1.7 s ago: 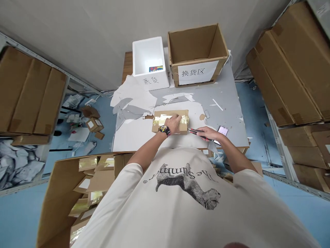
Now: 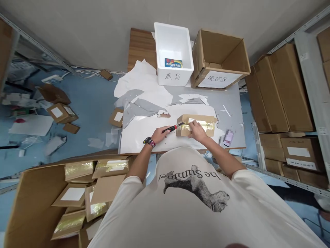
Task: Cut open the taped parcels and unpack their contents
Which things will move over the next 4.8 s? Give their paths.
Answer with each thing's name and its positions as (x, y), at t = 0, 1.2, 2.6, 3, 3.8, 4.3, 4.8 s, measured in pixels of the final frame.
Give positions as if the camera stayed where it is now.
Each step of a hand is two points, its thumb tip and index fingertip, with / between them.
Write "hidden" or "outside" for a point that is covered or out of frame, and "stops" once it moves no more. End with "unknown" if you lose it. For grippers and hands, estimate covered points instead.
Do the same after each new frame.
red and black utility knife: (172, 129) (174, 128) (175, 128) (173, 132) (177, 126) stops
right hand: (189, 136)/(187, 126) (187, 132)/(190, 129) (188, 130)/(191, 126) (187, 130)/(190, 126) (187, 127)/(190, 124) (187, 127)/(190, 124) (183, 124)/(185, 121)

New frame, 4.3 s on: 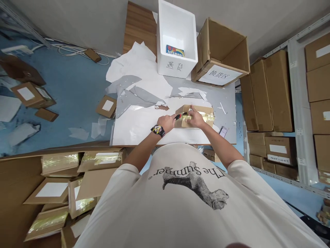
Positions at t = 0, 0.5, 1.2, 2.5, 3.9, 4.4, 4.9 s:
red and black utility knife: (177, 117) (176, 118) (176, 119) (174, 126) (176, 122) (166, 122) (169, 123)
left hand: (174, 121)/(175, 118) (173, 122)/(174, 118) (171, 123)/(172, 120) (171, 129)/(175, 129) (173, 125)/(176, 123) (166, 125)/(166, 122) (168, 126)/(167, 123)
right hand: (186, 121)/(189, 119) (183, 118)/(184, 115) (184, 119)/(185, 119) (185, 118)/(188, 118) (188, 121)/(190, 121) (196, 112)/(195, 107) (195, 112)/(195, 113)

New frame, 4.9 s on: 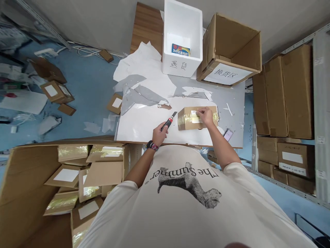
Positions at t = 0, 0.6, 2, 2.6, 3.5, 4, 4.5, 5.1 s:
red and black utility knife: (169, 122) (170, 121) (178, 119) (177, 119) (176, 125) (171, 125) (173, 127) (169, 128)
left hand: (168, 125)/(168, 122) (169, 125)/(168, 122) (180, 124)/(174, 121) (178, 124)/(173, 121) (177, 127)/(171, 125) (170, 128)/(167, 125) (173, 132)/(172, 125) (169, 132)/(167, 125)
right hand: (197, 112)/(198, 113) (198, 113)/(194, 111) (218, 146)/(221, 141) (218, 145)/(219, 139) (191, 112)/(188, 109) (190, 118)/(187, 111) (191, 115)/(186, 108) (196, 118)/(194, 110)

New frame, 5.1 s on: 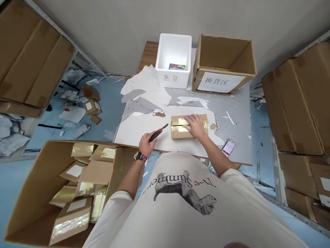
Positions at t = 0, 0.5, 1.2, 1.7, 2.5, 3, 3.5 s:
small taped cardboard parcel: (189, 126) (186, 125) (181, 124) (184, 122) stops
red and black utility knife: (157, 134) (156, 130) (158, 118) (198, 126) (206, 131) (211, 130) (213, 126)
left hand: (156, 138)/(155, 131) (156, 135)/(153, 131) (160, 124)/(156, 119) (192, 134)/(192, 124) (190, 119)/(191, 114) (190, 112)/(186, 113) (176, 129)/(178, 125)
right hand: (184, 124)/(184, 117) (199, 124)/(204, 112) (196, 126)/(201, 116) (194, 127)/(192, 126) (207, 135)/(208, 130) (210, 134)/(210, 130) (209, 130)/(209, 128)

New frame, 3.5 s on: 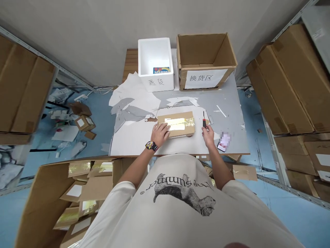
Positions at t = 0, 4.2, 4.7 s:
red and black utility knife: (205, 122) (197, 130) (197, 125)
left hand: (169, 132)/(170, 127) (161, 125)/(162, 125) (160, 127)/(160, 128)
right hand: (202, 127)/(202, 124) (198, 127)/(198, 126) (188, 125)/(190, 121)

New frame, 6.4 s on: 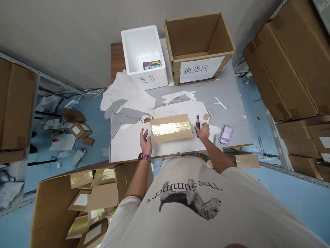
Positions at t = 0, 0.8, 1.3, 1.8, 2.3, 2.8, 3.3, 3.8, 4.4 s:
small taped cardboard parcel: (171, 128) (173, 126) (175, 125) stops
red and black utility knife: (198, 123) (191, 119) (167, 128) (168, 127) (169, 127) (170, 128) (171, 127) (181, 126) (175, 125)
left hand: (151, 135)/(144, 128) (163, 135)/(154, 122) (165, 133)/(158, 126) (164, 133)/(158, 126) (163, 133)/(158, 127) (163, 133)/(158, 127) (162, 131)/(157, 120) (164, 130)/(159, 119) (165, 132)/(156, 120)
right hand: (196, 128)/(200, 126) (191, 125)/(189, 120) (170, 129)/(166, 126) (174, 128)/(169, 126) (176, 129)/(171, 127) (176, 131)/(170, 127) (177, 129)/(168, 124) (187, 129)/(181, 124) (179, 128)/(176, 126)

